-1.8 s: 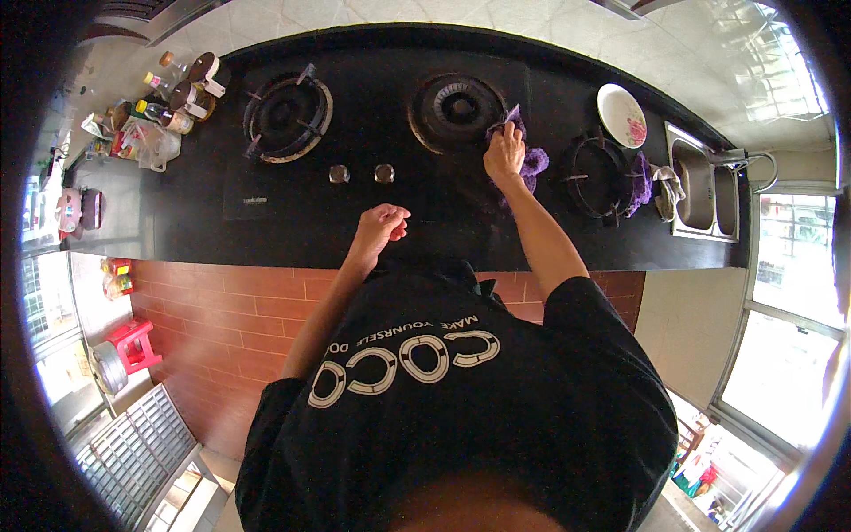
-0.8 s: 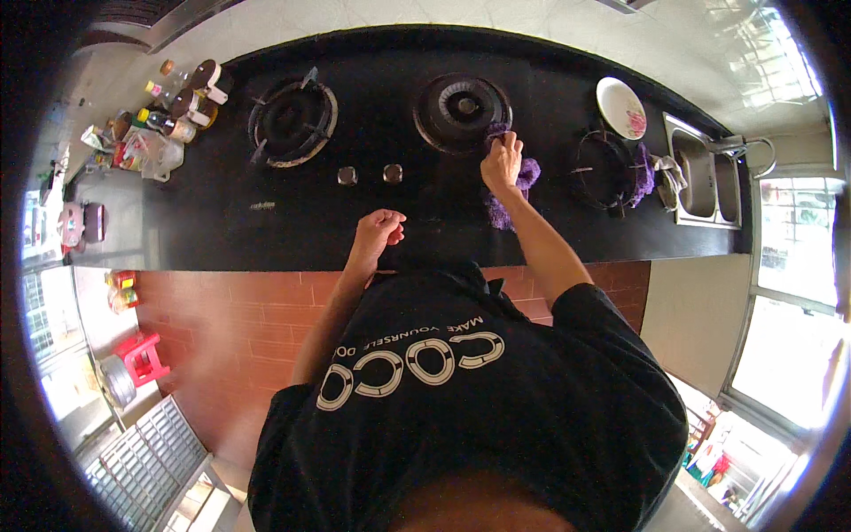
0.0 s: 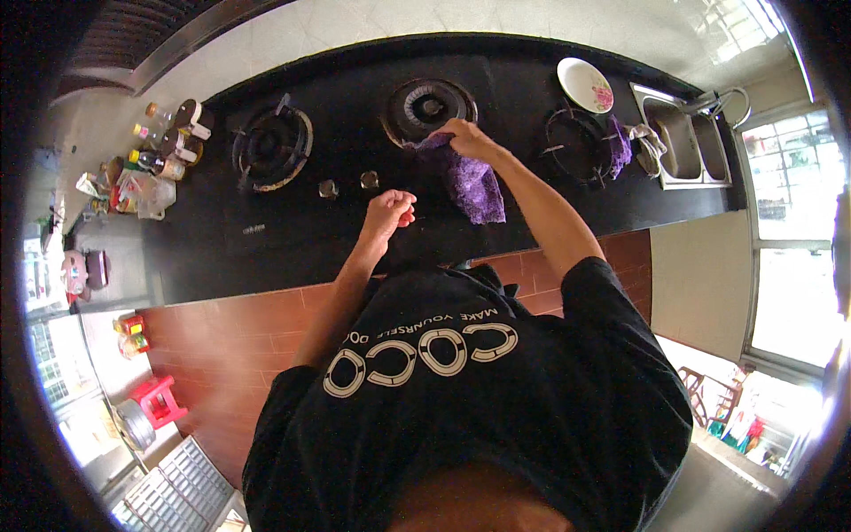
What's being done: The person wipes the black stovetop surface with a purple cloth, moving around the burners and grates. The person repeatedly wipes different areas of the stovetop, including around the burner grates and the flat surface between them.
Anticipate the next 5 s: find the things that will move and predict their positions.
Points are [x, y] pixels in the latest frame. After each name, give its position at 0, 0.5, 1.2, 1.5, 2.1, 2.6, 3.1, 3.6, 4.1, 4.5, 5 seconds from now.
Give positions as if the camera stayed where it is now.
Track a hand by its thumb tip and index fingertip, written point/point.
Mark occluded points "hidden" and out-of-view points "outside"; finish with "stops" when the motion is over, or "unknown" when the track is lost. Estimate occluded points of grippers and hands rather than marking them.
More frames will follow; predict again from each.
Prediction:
purple cleaning cloth: [469, 181] [477, 191] [533, 127] [505, 146] [506, 124] [503, 145] [502, 134] [494, 123] [489, 113] [497, 119] [505, 114]
left hand: [410, 197]/[413, 201] [462, 176]/[457, 166] [507, 146]/[495, 131] [437, 213]/[436, 208] [361, 224]/[348, 226] [365, 223]/[350, 227] [362, 225]/[349, 225] [367, 222]/[347, 229] [374, 223]/[348, 228] stops
right hand: [453, 144]/[434, 139] [493, 201]/[485, 175] [535, 103]/[538, 95] [465, 143]/[476, 127] [481, 102]/[480, 98] [470, 132]/[476, 128] [473, 119]/[476, 111] [466, 101]/[470, 95] [455, 93]/[458, 86] [465, 102]/[467, 95] [478, 114]/[478, 108]

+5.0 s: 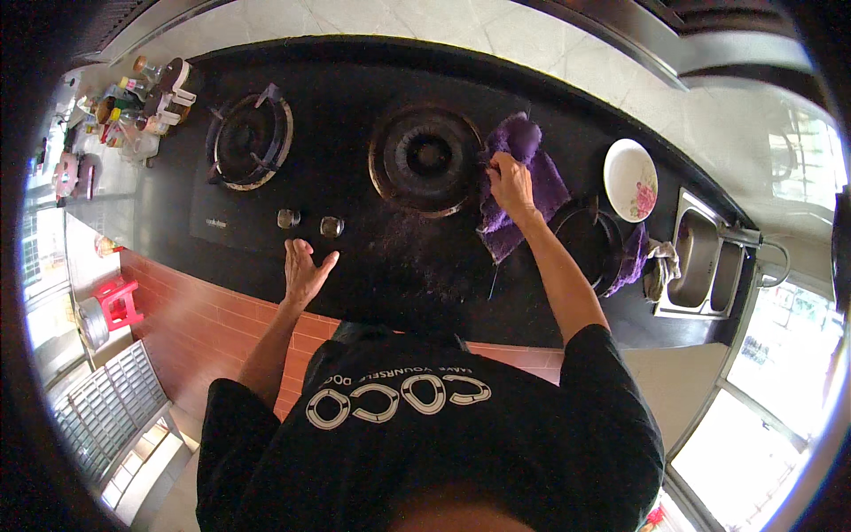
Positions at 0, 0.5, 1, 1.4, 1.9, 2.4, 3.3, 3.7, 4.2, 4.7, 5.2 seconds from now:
purple cleaning cloth: [521, 184] [511, 157] [517, 143] [519, 152] [514, 127] [529, 198] [508, 226] [467, 255] [448, 244] [378, 153] [434, 235]
left hand: [333, 256]/[308, 250] [337, 253]/[307, 244] [342, 250]/[310, 245] [342, 250]/[310, 244] [344, 247]/[312, 244] [346, 248]/[312, 242] [340, 240]/[313, 237] [336, 246]/[319, 238] [312, 291]/[306, 288] [310, 321]/[309, 320] [309, 312]/[310, 313]
right hand: [491, 170]/[495, 164] [479, 137]/[483, 132] [477, 121]/[475, 115] [483, 160]/[482, 151] [505, 99]/[505, 88] [499, 200]/[489, 188] [486, 216]/[482, 199] [460, 236]/[452, 221] [419, 236]/[406, 224] [357, 174]/[336, 157] [441, 253]/[417, 255]

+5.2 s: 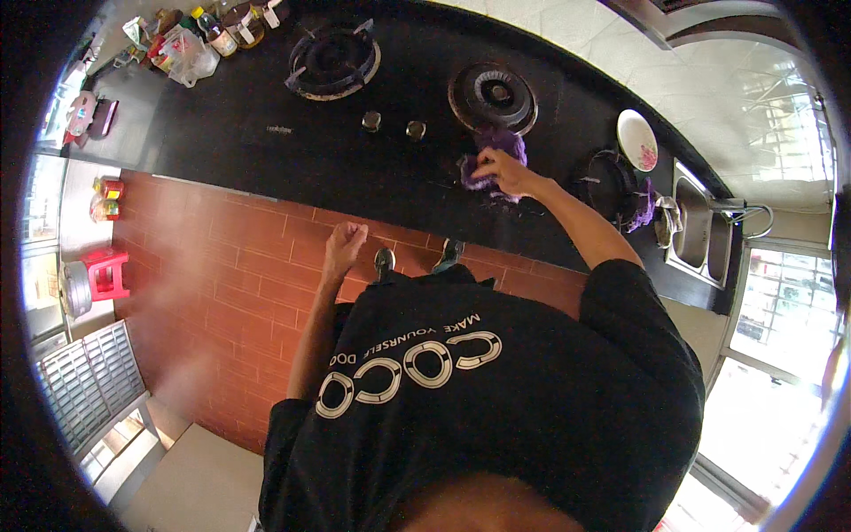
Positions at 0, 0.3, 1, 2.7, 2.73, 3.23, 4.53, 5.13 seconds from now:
purple cleaning cloth: [493, 161] [485, 149] [529, 162] [539, 163] [538, 163] [504, 152] [428, 34] [451, 53]
left hand: [362, 229]/[360, 235] [347, 234]/[346, 241] [381, 210]/[378, 214] [473, 182]/[461, 178] [472, 185]/[460, 181] [460, 183]/[450, 177] [446, 8]/[436, 16] [471, 67]/[465, 59]
right hand: [497, 178]/[476, 178] [489, 130]/[468, 127] [562, 153]/[554, 140] [509, 145]/[511, 140] [508, 144]/[510, 139] [459, 119]/[458, 113] [535, 133]/[545, 129] [533, 151]/[550, 143]

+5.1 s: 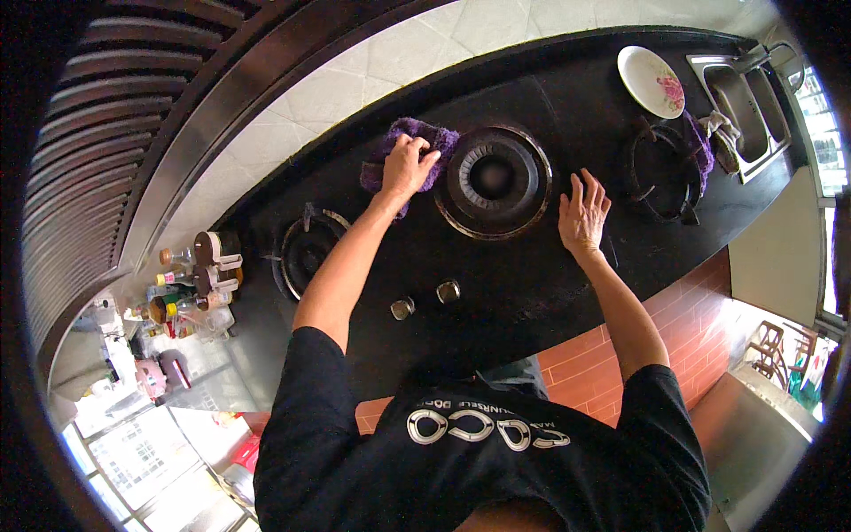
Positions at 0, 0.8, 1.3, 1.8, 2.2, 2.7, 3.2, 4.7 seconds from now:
purple cleaning cloth: [407, 157] [408, 158] [425, 132] [436, 119] [418, 135] [423, 127] [461, 106] [481, 105]
left hand: [438, 156]/[425, 150] [437, 156]/[434, 147] [457, 133]/[456, 134] [487, 128]/[478, 123] [444, 142]/[445, 141] [466, 134]/[464, 131] [512, 132]/[508, 124] [489, 125]/[483, 109]
right hand: [566, 196]/[577, 174] [565, 200]/[576, 176] [566, 202]/[575, 177] [566, 200]/[576, 175] [569, 201]/[577, 175] [568, 206]/[575, 177] [568, 206]/[576, 177] [678, 260]/[687, 274]

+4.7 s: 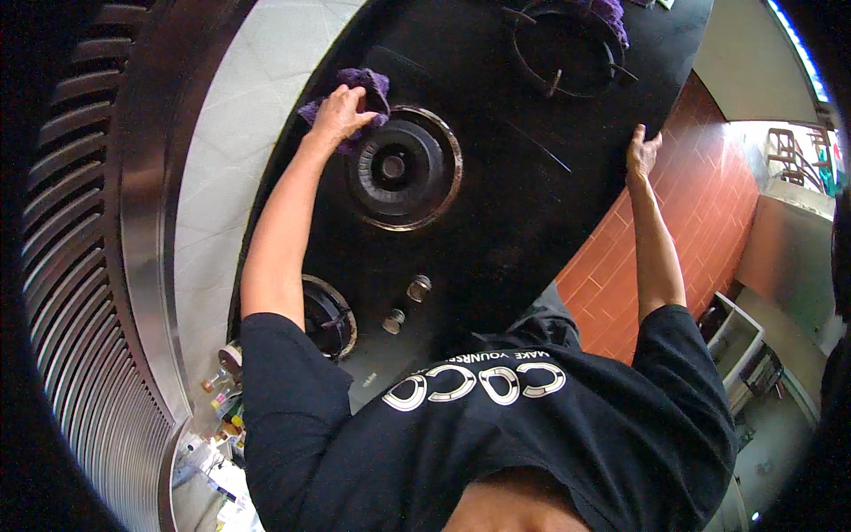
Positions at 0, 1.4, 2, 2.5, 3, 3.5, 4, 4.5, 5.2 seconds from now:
purple cleaning cloth: [354, 102] [381, 82] [370, 85] [336, 89] [388, 104] [389, 102] [374, 99] [379, 97] [334, 133]
left hand: [372, 115]/[358, 104] [419, 122]/[408, 95] [355, 80]/[350, 63] [263, 106]/[277, 86] [383, 119]/[375, 111] [413, 126]/[373, 84] [380, 118]/[375, 78] [404, 127]/[374, 79] [359, 130]/[332, 112]

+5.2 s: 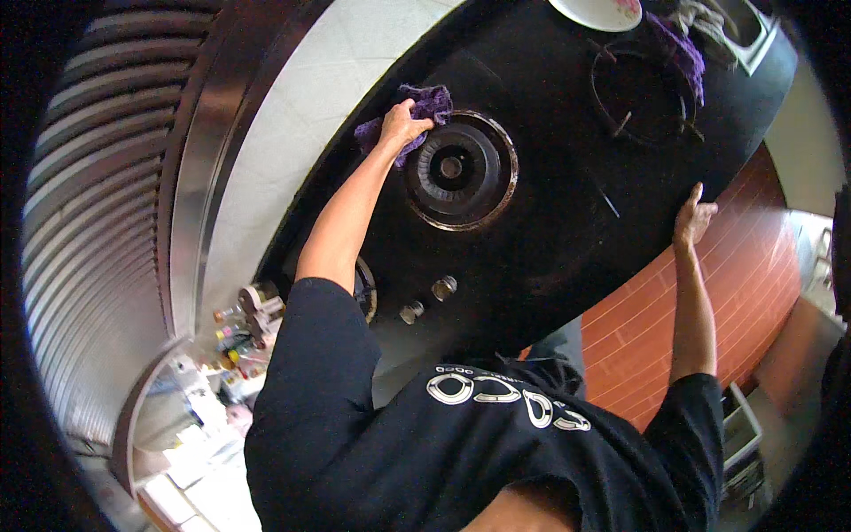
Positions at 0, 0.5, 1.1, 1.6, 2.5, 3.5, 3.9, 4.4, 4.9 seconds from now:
purple cleaning cloth: [407, 121] [386, 174] [390, 207] [390, 249] [392, 206] [381, 159] [394, 161] [437, 105] [403, 140]
left hand: [431, 125]/[410, 101] [412, 165]/[394, 157] [386, 210]/[388, 207] [356, 248]/[365, 233] [442, 215]/[431, 209] [406, 175]/[400, 159] [409, 170]/[409, 162] [433, 126]/[440, 110] [397, 152]/[403, 135]
right hand: [700, 182]/[707, 205] [699, 176]/[708, 199] [689, 177]/[708, 189] [417, 280]/[399, 230] [442, 225]/[430, 204] [408, 165]/[402, 152] [486, 182]/[470, 167] [556, 181]/[548, 173] [576, 205]/[570, 195]

